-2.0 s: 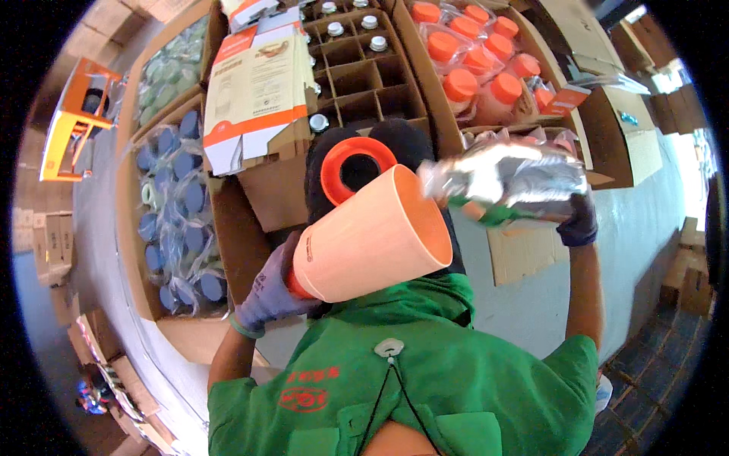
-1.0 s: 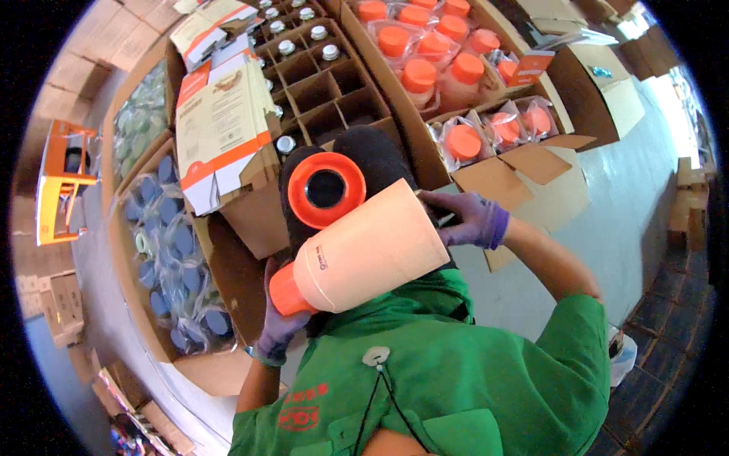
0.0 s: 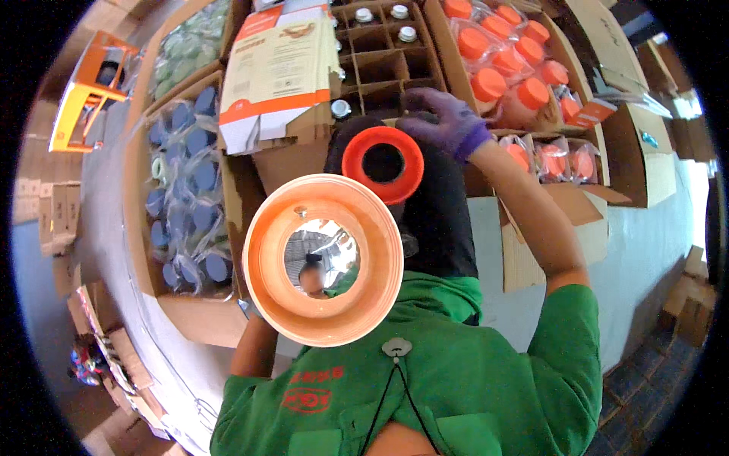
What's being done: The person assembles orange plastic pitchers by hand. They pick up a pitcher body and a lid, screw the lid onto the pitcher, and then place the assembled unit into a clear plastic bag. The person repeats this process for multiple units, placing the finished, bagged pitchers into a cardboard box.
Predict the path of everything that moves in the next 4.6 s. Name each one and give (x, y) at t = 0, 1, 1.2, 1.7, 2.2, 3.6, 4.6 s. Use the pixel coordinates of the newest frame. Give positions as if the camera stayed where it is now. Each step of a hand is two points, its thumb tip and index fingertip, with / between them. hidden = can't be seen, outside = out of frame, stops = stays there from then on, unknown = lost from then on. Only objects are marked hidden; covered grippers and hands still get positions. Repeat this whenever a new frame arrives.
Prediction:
peach pitcher with orange cap: (322, 260) (318, 241) (319, 236) (332, 239) (328, 254) (343, 231) (365, 212)
silver glass liner: (321, 259) (341, 234) (346, 225) hidden hidden hidden hidden
orange screw-on base lid: (383, 164) (393, 176) (400, 165) (390, 236) (402, 254) (444, 219) (470, 194)
left hand: (266, 250)/(280, 225) (244, 270)/(260, 249) (242, 265)/(263, 244) (245, 251)/(272, 232) (240, 254)/(265, 234) (211, 260)/(231, 228) (222, 263)/(242, 222)
right hand: (398, 129)/(405, 108) (414, 214)/(366, 150) (422, 202)/(377, 131) (438, 291)/(376, 176) (436, 299)/(387, 234) (442, 248)/(440, 141) (468, 231)/(460, 120)

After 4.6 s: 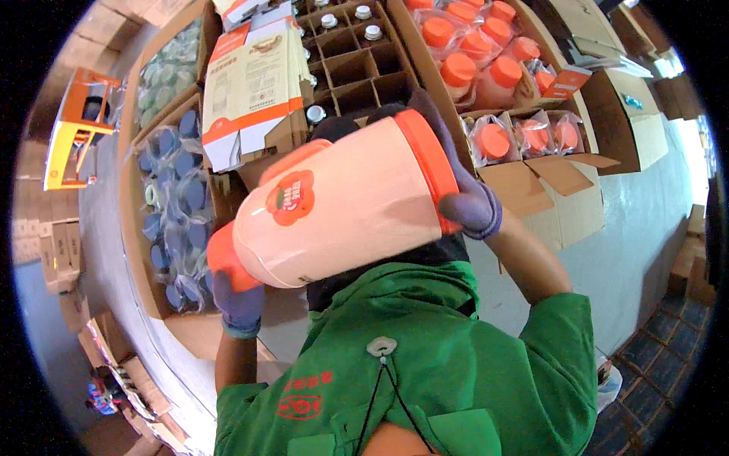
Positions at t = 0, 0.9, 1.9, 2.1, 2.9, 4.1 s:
peach pitcher with orange cap: (336, 205) (327, 228) (316, 207) (309, 204) (316, 217) (311, 214)
orange screw-on base lid: (431, 171) (408, 217) (385, 186) (385, 175) (424, 204) (429, 185)
left hand: (212, 272)/(229, 231) (216, 252)/(236, 225) (211, 237)/(234, 214) (201, 236)/(228, 213) (189, 241)/(210, 212) (187, 229)/(187, 241)
right hand: (431, 208)/(417, 103) (420, 298)/(403, 178) (382, 187)/(374, 107) (480, 129)/(444, 63) (418, 273)/(421, 152) (439, 207)/(402, 146)

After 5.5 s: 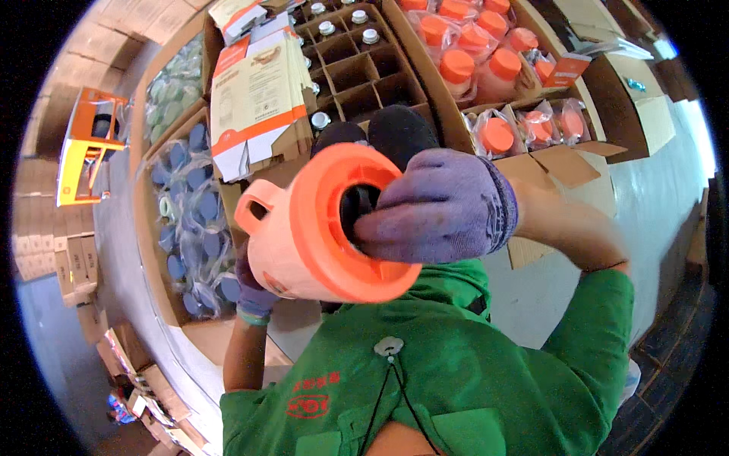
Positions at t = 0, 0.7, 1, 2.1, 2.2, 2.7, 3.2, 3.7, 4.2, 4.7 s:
peach pitcher with orange cap: (302, 234) (287, 238) (257, 229) (342, 194) (340, 192) (375, 206) (381, 191) stops
orange screw-on base lid: (358, 222) (395, 178) (326, 179) (424, 164) (412, 144) hidden hidden hidden hidden hidden
clear plastic bag: hidden hidden (375, 197) (378, 211) (378, 188) (372, 182) (352, 230) (366, 211) stops
printed cream and orange product box: (256, 97) (256, 97) (256, 97) (256, 97) (256, 97) (256, 97) (244, 117) (170, 134) (254, 40) (352, 20)
left hand: (252, 251)/(262, 232) (167, 271)/(165, 266) (172, 289)/(169, 277) (280, 226)/(247, 196) (300, 231)/(259, 198) (396, 240)/(418, 206) (301, 180)/(284, 143) (204, 150)/(201, 129) (145, 23)/(133, 30) outside
right hand: (408, 249)/(382, 248) (373, 178)/(355, 172) (370, 198)/(378, 193) (391, 225)/(376, 212) (403, 195)/(386, 185) (394, 326)/(373, 322) (439, 179)/(414, 160) (262, 132)/(226, 79) (365, 52)/(354, 25) outside

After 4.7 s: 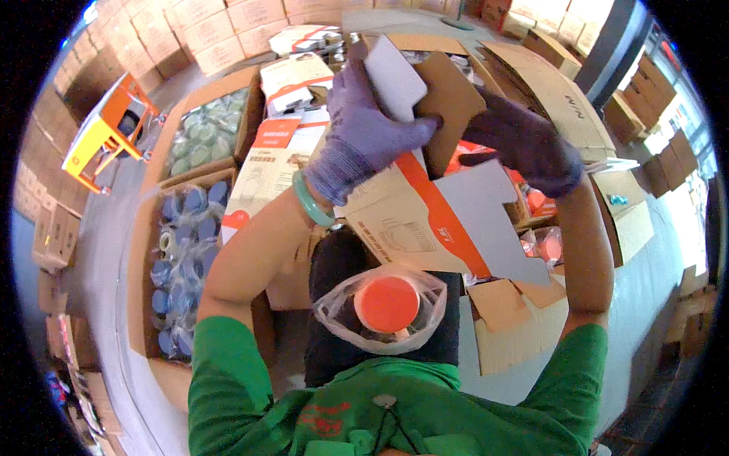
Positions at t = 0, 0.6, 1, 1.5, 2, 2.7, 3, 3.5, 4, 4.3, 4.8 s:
printed cream and orange product box: (421, 194) (430, 190) (382, 171) (397, 172) (393, 177) (395, 191) (395, 175) (379, 143) (401, 184) (397, 196) (397, 190)
left hand: (425, 120)/(364, 48) (425, 222)/(436, 143) (358, 154)/(335, 123) (399, 184)/(373, 133) (394, 186)/(396, 153) (373, 170)/(375, 165) (354, 159)/(350, 138) (317, 138)/(311, 112) (359, 200)/(357, 177) (369, 236)/(383, 193) (363, 232)/(397, 210)
right hand: (492, 135)/(459, 122) (433, 133)/(441, 123) (425, 167)/(433, 163) (435, 157)/(446, 161) (431, 163)/(439, 150) (407, 199)/(408, 197) (465, 141)/(457, 122) (426, 179)/(440, 126) (424, 153)/(428, 146) (446, 159)/(433, 162) (427, 207)/(429, 190)

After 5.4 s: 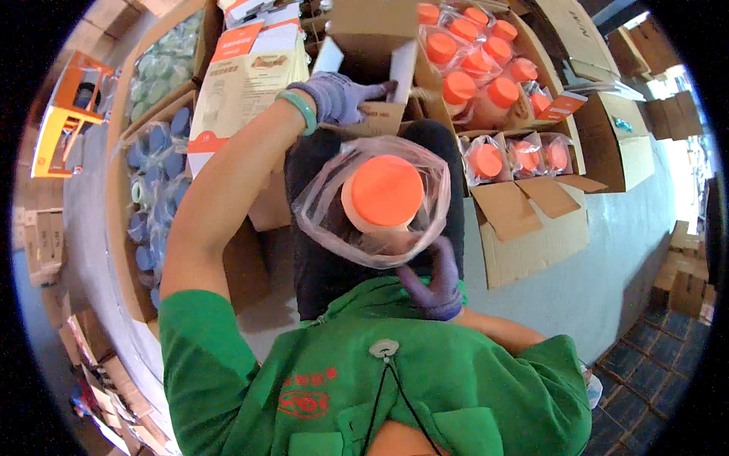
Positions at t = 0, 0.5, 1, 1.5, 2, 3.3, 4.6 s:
peach pitcher with orange cap: (384, 196) (441, 129) (355, 21) (350, 26) (374, 53) outside (538, 91)
clear plastic bag: (371, 203) (453, 135) (373, 21) (344, 27) (367, 52) outside (535, 98)
printed cream and orange product box: (367, 74) (362, 42) (365, 120) (380, 112) (377, 69) (425, 32) (515, 109)
peach pitcher with orange cap: (496, 103) (496, 103) (496, 103) (496, 103) (505, 103) (572, 159) (570, 259)
clear plastic bag: (490, 111) hidden hidden hidden (502, 103) (569, 139) (567, 239)
orange screw-on base lid: hidden hidden hidden hidden hidden (525, 106) (532, 202)
left hand: (360, 117)/(392, 85) (365, 131)/(376, 102) (371, 124)/(359, 114) (364, 111)/(365, 97) (360, 105)/(362, 92) (419, 26)/(410, 24) (502, 87)/(503, 90)
right hand: (396, 271)/(407, 239) (499, 154)/(487, 139) (388, 12)/(409, 14) (349, 32)/outside (478, 90)/(478, 96) (589, 197)/(591, 190) (594, 292)/(595, 278)

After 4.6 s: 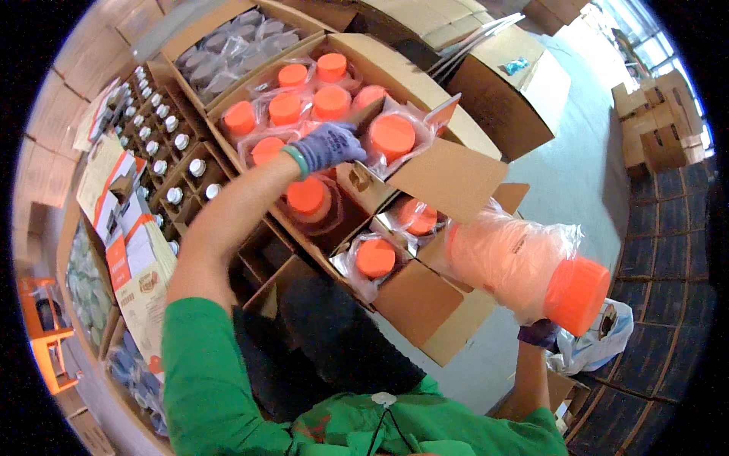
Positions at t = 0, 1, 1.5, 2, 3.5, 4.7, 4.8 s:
peach pitcher with orange cap: (391, 137) (368, 164) stops
clear plastic bag: (395, 139) (366, 184) (366, 184) (366, 184) hidden hidden hidden
printed cream and orange product box: (382, 165) (353, 232) stops
peach pitcher with orange cap: (524, 268) (241, 419) outside outside (277, 441) outside outside
clear plastic bag: (509, 260) (288, 414) (267, 419) (295, 423) hidden hidden hidden
orange screw-on base lid: (453, 245) hidden hidden hidden (323, 398) (259, 436) (256, 433)
left hand: (351, 158)/(354, 160) (213, 422)/(192, 374) outside outside (256, 433)/(228, 413) (259, 439)/(236, 403) (258, 439)/(232, 404)
right hand: (562, 299)/(558, 280) (293, 413)/(281, 385) (297, 438)/(280, 428) (320, 439)/(305, 431) (346, 421)/(303, 382) (291, 438)/(211, 444) (292, 442)/(209, 430)

